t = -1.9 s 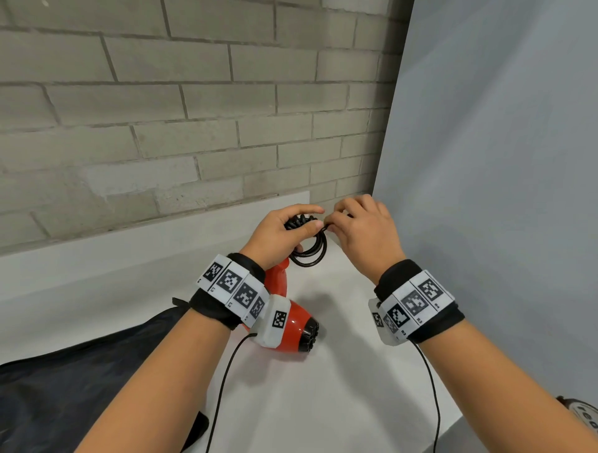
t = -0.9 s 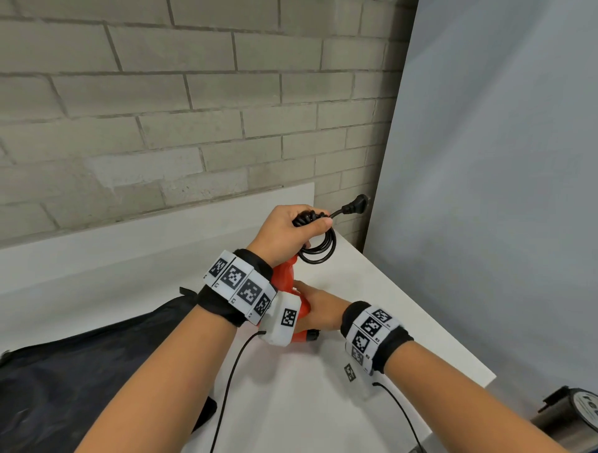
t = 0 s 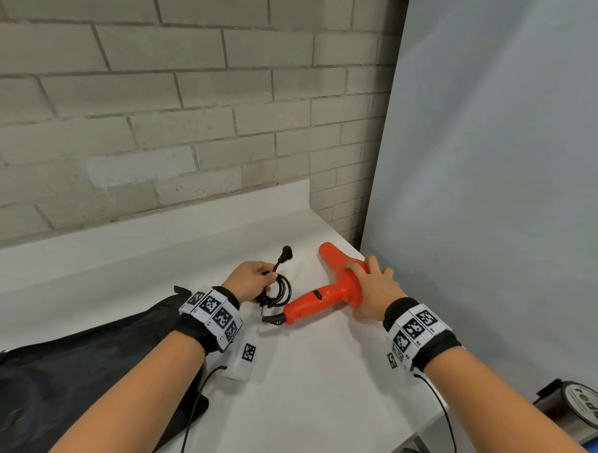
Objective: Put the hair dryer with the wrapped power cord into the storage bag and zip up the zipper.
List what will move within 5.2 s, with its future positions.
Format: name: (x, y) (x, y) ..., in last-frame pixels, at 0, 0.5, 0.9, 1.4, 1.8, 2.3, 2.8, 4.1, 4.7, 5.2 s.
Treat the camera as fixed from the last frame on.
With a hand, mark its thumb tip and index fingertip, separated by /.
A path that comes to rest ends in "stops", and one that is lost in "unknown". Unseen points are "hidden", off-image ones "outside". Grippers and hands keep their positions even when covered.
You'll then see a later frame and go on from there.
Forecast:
black zippered storage bag: (75, 378) (75, 378) (75, 378) (75, 378) (104, 393) (105, 343) (138, 330) (158, 315) (166, 324) (176, 309)
left hand: (274, 272)/(277, 269) (269, 297)/(281, 301) (264, 295)/(261, 293) (238, 322)/(233, 304) (153, 333)/(151, 303) (168, 266)/(180, 266) (177, 318)/(182, 320) (128, 344)/(130, 311) (147, 337)/(136, 292) (162, 319)/(138, 286)
right hand: (355, 314)/(346, 266) (346, 306)/(344, 263) (342, 300)/(342, 261) (294, 297)/(290, 273) (182, 320)/(177, 295) (198, 290)/(205, 296) (214, 271)/(198, 288) (249, 302)/(253, 272) (231, 301)/(221, 287) (299, 302)/(314, 302)

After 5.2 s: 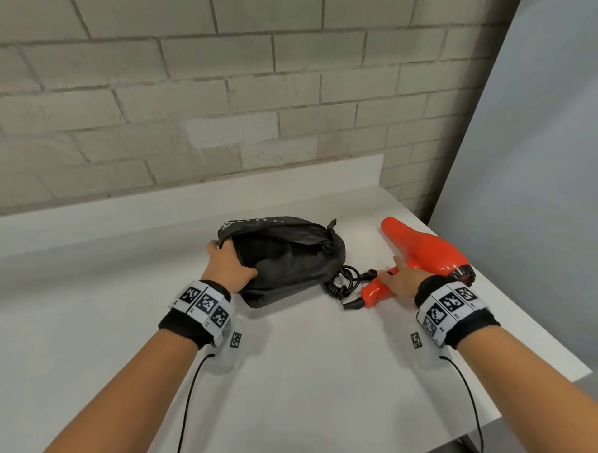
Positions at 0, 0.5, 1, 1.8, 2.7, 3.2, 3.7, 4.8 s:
red hair dryer with black cord: (422, 258) (433, 205) (414, 160) (303, 220) (317, 238) (283, 223) (272, 218) hidden
black zippered storage bag: (282, 260) (276, 260) (305, 281) (292, 264) (313, 275) (309, 243) (302, 241) (301, 243)
left hand: (254, 271)/(232, 239) (248, 273)/(224, 239) (263, 282)/(269, 257) (232, 209)/(259, 197) (311, 258)/(309, 176) (285, 244)/(279, 183) (278, 236)/(262, 184) (246, 199)/(254, 207)
right hand: (379, 274)/(391, 276) (388, 230)/(399, 215) (357, 215)/(376, 184) (348, 267)/(323, 264) (339, 270)/(307, 260) (382, 239)/(381, 235) (377, 242)/(379, 246) (366, 198)/(362, 199)

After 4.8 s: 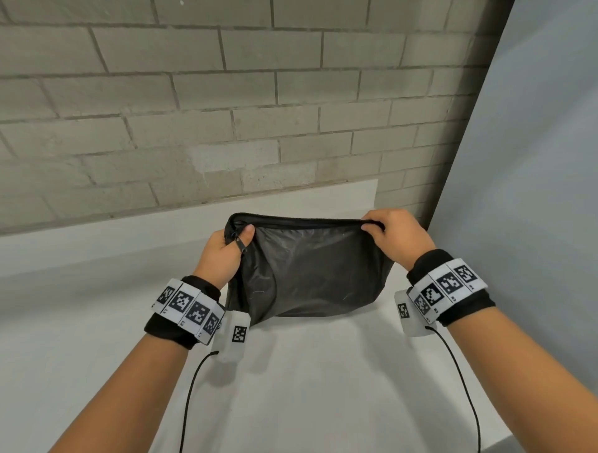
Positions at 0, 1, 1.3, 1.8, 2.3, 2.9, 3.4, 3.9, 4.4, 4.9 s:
black zippered storage bag: (306, 267) (318, 272) (300, 286) (294, 278) (312, 281) (313, 274) (310, 271) (303, 276) (321, 277) (375, 265)
left hand: (251, 223)/(259, 231) (273, 246)/(279, 235) (271, 243)/(278, 246) (247, 236)/(262, 225) (292, 247)/(284, 252) (249, 249)/(256, 232) (249, 260)/(266, 247) (214, 249)/(232, 238) (251, 263)/(269, 254) (314, 253)/(327, 245)
right hand: (364, 223)/(360, 224) (277, 244)/(278, 247) (276, 228)/(281, 244) (336, 224)/(334, 241) (349, 234)/(353, 248) (401, 229)/(397, 245) (397, 234)/(391, 225) (404, 229)/(377, 240) (404, 243)/(397, 250) (447, 223)/(436, 229)

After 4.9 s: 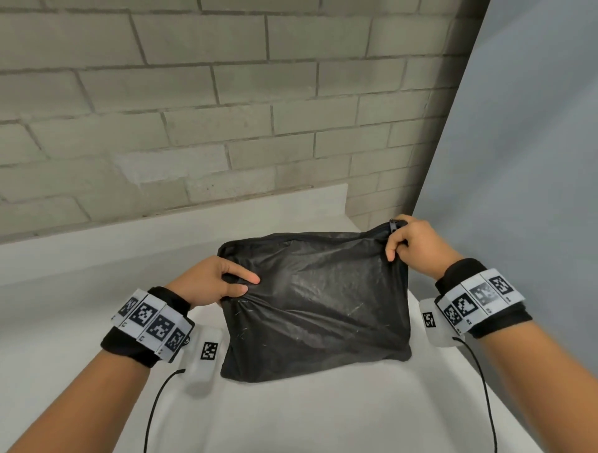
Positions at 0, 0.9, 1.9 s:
black zippered storage bag: (316, 304) (314, 241) (307, 250)
left hand: (247, 288)/(260, 281) (263, 227)/(258, 202) (247, 245)/(247, 230)
right hand: (405, 250)/(388, 261) (356, 202)/(349, 196) (347, 216)/(343, 210)

